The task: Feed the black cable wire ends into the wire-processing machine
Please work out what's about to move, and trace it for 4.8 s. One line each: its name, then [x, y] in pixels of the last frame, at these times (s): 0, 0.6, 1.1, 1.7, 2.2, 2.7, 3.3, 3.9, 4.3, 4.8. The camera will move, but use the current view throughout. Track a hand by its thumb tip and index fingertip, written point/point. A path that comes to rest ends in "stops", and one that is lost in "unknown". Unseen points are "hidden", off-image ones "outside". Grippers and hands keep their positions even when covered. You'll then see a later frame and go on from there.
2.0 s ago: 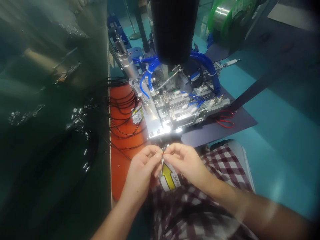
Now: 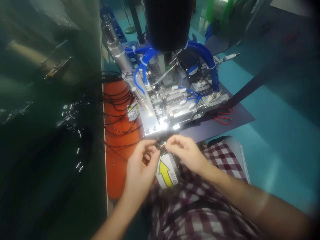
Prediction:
left hand: [159, 151]/[157, 144] [152, 153]/[161, 148] stops
right hand: [166, 146]/[168, 149] [168, 143]/[171, 146] stops

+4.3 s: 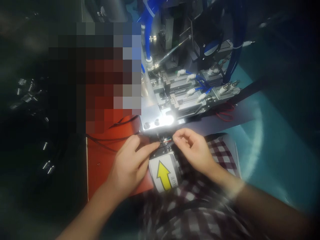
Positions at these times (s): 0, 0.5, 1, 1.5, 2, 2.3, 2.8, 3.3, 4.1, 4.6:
right hand: [174, 139]/[173, 142] [171, 139]/[171, 143] [171, 139]/[171, 143] [172, 138]/[171, 141] [170, 138]/[170, 142] [169, 138]/[170, 143] [169, 137]/[169, 141] [169, 137]/[170, 142] [164, 138]/[165, 142] [167, 136]/[168, 141]

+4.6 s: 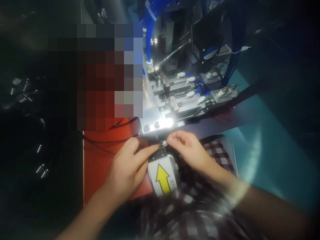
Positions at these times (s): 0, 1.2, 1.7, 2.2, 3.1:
single black cable: [101, 149] [104, 148] [98, 153] [96, 153] [86, 153]
left hand: [146, 154]/[158, 148] [145, 153]/[157, 146] [134, 158]/[149, 150] [130, 162]/[146, 152] [119, 160]/[131, 154]
right hand: [167, 138]/[168, 144] [171, 136]/[172, 146] stops

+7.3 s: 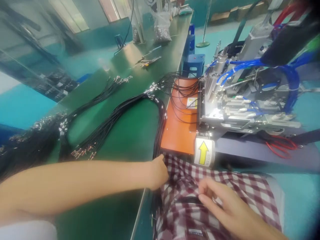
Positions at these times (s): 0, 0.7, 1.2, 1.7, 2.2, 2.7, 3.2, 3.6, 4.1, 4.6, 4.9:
bundle of black cables: [161, 130] [160, 132] [160, 135] [162, 136] [170, 131] [175, 129] [170, 128] [169, 129] stops
left hand: [168, 176]/[168, 180] [165, 169]/[173, 167] [193, 173]/[196, 180] [191, 178]/[197, 184] [194, 167]/[199, 167] [198, 160]/[198, 161] [192, 153]/[190, 160] [189, 153]/[189, 160] [187, 153]/[187, 161] [188, 152]/[185, 158] [187, 150]/[187, 157]
right hand: [200, 193]/[202, 201] [220, 165]/[201, 163] [205, 187]/[198, 173] [213, 206]/[199, 174] [218, 183]/[212, 168] [213, 148]/[210, 147] [205, 149]/[199, 141] [201, 148]/[193, 144] [197, 145]/[192, 147] [193, 145]/[192, 148] [192, 143]/[190, 146]

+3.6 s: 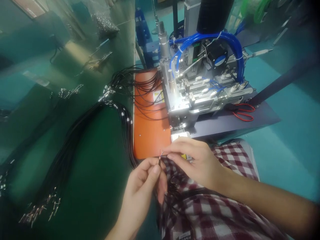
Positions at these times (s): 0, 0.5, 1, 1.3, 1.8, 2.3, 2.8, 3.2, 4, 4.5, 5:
left hand: [161, 164]/[164, 171] [159, 165]/[163, 173] [160, 165]/[159, 172] [158, 162]/[161, 170] [159, 161]/[160, 171] [163, 163]/[162, 171] [166, 160]/[167, 167] [169, 160]/[172, 165] [188, 192]/[188, 182] [172, 170]/[171, 177] [166, 164]/[166, 171]
right hand: [172, 154]/[161, 153] [166, 152]/[162, 157] [163, 153]/[163, 157] [161, 151]/[160, 156] [169, 153]/[161, 153] [175, 153]/[165, 149] [173, 151]/[172, 154] [175, 149]/[176, 155] [193, 179]/[192, 183] [187, 158]/[180, 153] [179, 156]/[167, 154]

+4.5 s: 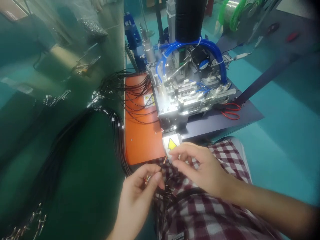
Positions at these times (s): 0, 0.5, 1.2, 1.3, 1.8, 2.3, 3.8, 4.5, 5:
bundle of black cables: [119, 150] [117, 149] [118, 147] [119, 145] [121, 136] [121, 134] [123, 136] stops
left hand: [162, 174]/[162, 181] [156, 168]/[157, 175] [173, 157]/[177, 158] [166, 152]/[173, 146] [172, 142]/[174, 145] [171, 139]/[171, 146] stops
right hand: [176, 161]/[168, 156] [167, 159]/[155, 158] [183, 153]/[176, 148] [180, 150]/[175, 147] [175, 137]/[177, 140] [174, 136]/[175, 139] [172, 139]/[176, 144] [178, 140]/[172, 137] [179, 141]/[174, 139]

